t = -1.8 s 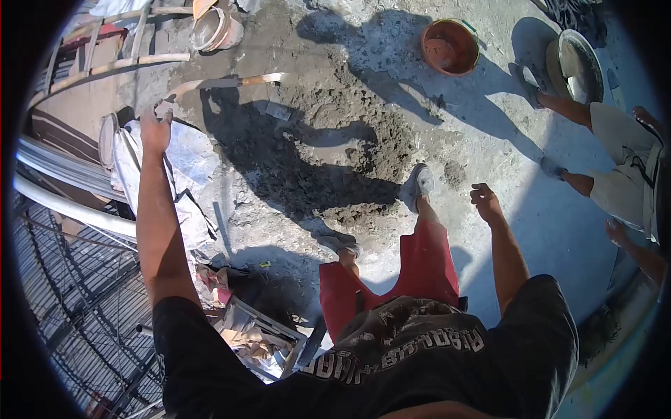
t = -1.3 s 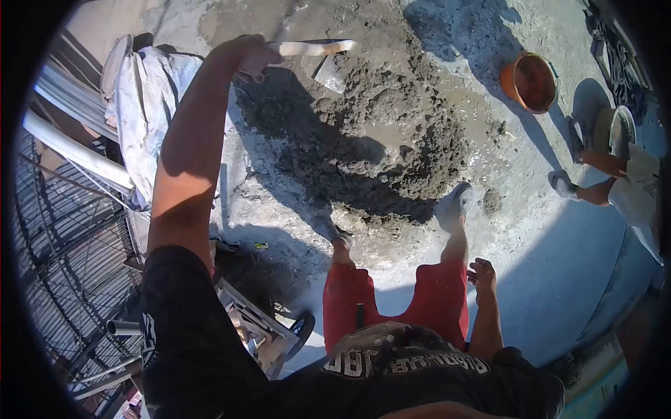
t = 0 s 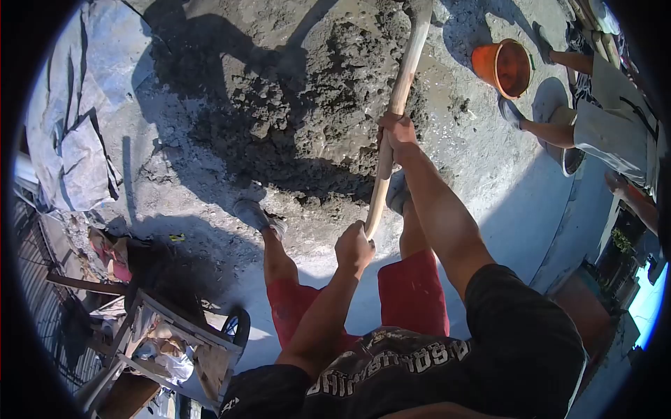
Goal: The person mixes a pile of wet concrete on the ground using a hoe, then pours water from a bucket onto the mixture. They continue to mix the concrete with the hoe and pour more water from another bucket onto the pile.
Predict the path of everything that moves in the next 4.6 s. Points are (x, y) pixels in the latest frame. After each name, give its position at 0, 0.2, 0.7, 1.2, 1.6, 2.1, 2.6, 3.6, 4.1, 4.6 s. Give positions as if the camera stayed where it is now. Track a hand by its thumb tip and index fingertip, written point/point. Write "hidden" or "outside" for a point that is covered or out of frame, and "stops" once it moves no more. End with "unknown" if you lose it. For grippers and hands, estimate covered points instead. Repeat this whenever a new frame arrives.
wooden-handled hoe: (399, 96) (402, 77) (393, 172) (408, 140) (335, 186) (379, 175) (336, 222) (327, 149) (388, 166) (336, 212)
left hand: (368, 240)/(363, 231) (381, 186)/(374, 176) (353, 308)/(351, 302) (377, 275)/(370, 258) (264, 342)/(261, 335) (310, 278)/(309, 258) (268, 365)/(264, 357) (347, 284)/(340, 279) (373, 309)/(369, 298) (277, 354)/(272, 347)
right hand: (379, 123)/(383, 121) (389, 71)/(390, 69) (365, 215)/(378, 207) (404, 106)/(419, 106) (307, 212)/(322, 204) (400, 131)/(402, 135) (310, 233)/(317, 224) (316, 96)/(322, 97) (380, 133)/(387, 129) (318, 221)/(322, 216)

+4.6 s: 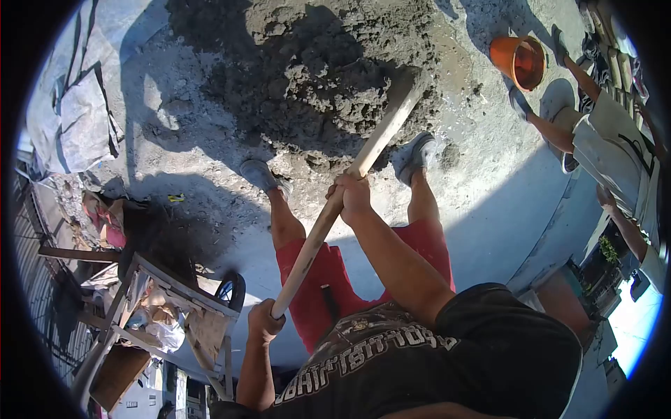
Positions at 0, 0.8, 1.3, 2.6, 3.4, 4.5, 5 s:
wooden-handled hoe: (362, 166) (363, 158) (442, 79) (358, 171) (354, 147) (378, 174) (363, 147)
left hand: (285, 313)/(280, 306) (292, 307)/(287, 300) (401, 166)/(393, 155) (288, 278)/(281, 268) (324, 287)/(309, 276) (282, 324)/(275, 319) (335, 288)/(318, 275)
right hand: (341, 173)/(345, 169) (340, 169)/(353, 168) (434, 58)/(441, 64) (358, 152)/(369, 157) (363, 102)/(367, 105) (360, 175)/(365, 170) (373, 97)/(376, 100)

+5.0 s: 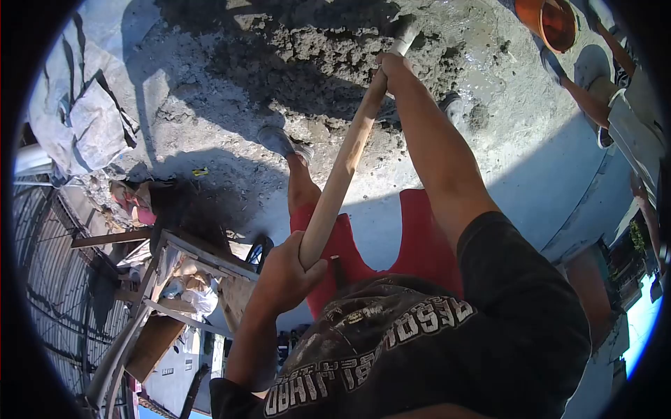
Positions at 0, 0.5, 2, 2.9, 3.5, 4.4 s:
wooden-handled hoe: (367, 113) (384, 132) (384, 100) (417, 68) (381, 157) (404, 104)
left hand: (328, 265)/(313, 250) (286, 275)/(283, 266) (294, 290)/(292, 278) (343, 249)/(338, 240) (276, 301)/(269, 297) (347, 235)/(338, 219)
right hand: (383, 57)/(388, 60) (391, 91)/(394, 85) (348, 103)/(356, 97) (423, 20)/(423, 24) (350, 165)/(354, 158) (423, 53)/(422, 59)

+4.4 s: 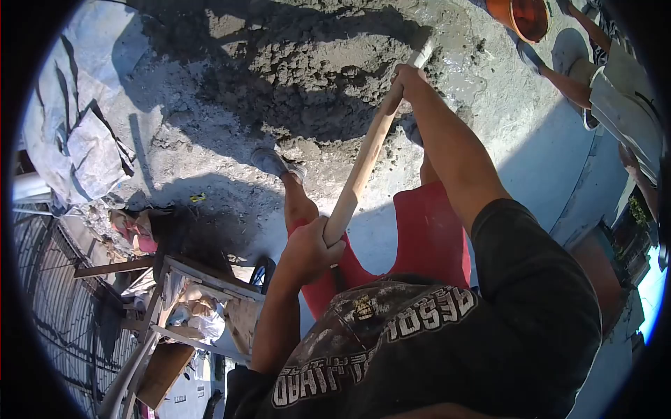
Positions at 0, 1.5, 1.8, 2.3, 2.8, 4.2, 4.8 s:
wooden-handled hoe: (386, 115) (580, 140) (630, 111) (539, 51) (558, 78) (552, 55) (457, 47)
right hand: (400, 64)/(400, 70) (493, 54)/(485, 57) (582, 44)/(578, 46) (554, 28)/(552, 29) (557, 36)/(554, 38) (568, 32)/(566, 33) (452, 21)/(450, 22)

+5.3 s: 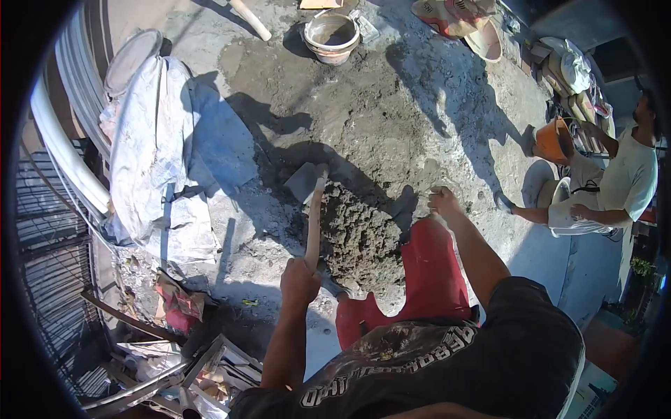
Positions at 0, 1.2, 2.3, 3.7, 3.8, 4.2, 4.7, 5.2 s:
wooden-handled hoe: (315, 215) (321, 118) (341, 161) (323, 148) (322, 147) (320, 141) (323, 140) (324, 157)
gray-white bucket: (331, 32) (391, 84) (349, 98) (335, 130) stops
cement-stained orange bucket: hidden hidden (398, 107) (385, 105) (384, 105) (394, 97) (366, 53) (356, 80)
cement-stained bucket with wire handle: (332, 54) (332, 54) (332, 54) (332, 54) (332, 54) (332, 54) (332, 54) (404, 108)
left hand: (312, 276)/(303, 270) (326, 144)/(313, 141) (334, 183)/(323, 183) (336, 179)/(323, 180) (334, 178)/(320, 178) (330, 167)/(316, 168) (330, 169)/(317, 170) (328, 183)/(315, 184)
right hand: (429, 196)/(430, 189) (414, 88)/(417, 85) (362, 80)/(361, 74) (394, 90)/(388, 89) (394, 86)/(388, 85) (413, 82)/(403, 77) (382, 49)/(386, 45) (399, 94)/(396, 82)

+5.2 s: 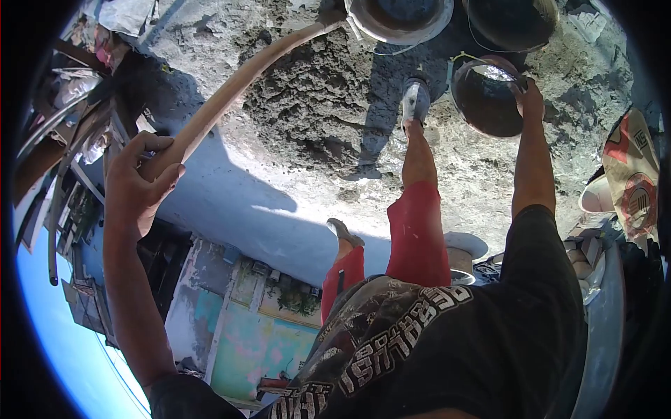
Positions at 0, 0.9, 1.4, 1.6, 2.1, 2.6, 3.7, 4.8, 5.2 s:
wooden-handled hoe: (241, 79) (279, 182) (297, 195) (306, 207) (289, 199) (291, 181) (305, 164) (362, 175) (299, 178)
cement-stained bucket with wire handle: (490, 96) (447, 147) stops
left hand: (178, 169)/(167, 145) (290, 241)/(284, 229) (313, 273)/(313, 265) (316, 276)/(314, 271) (320, 276)/(320, 269) (317, 248)/(318, 240) (332, 249)/(333, 239) (389, 273)/(391, 268) (321, 254)/(324, 248)
right hand: (509, 86)/(528, 78) (303, 168)/(313, 158) (293, 186)/(302, 177) (293, 210)/(300, 199) (291, 185)/(296, 174) (282, 133)/(286, 130) (306, 150)/(315, 139) (351, 199)/(357, 188) (292, 125)/(298, 121)

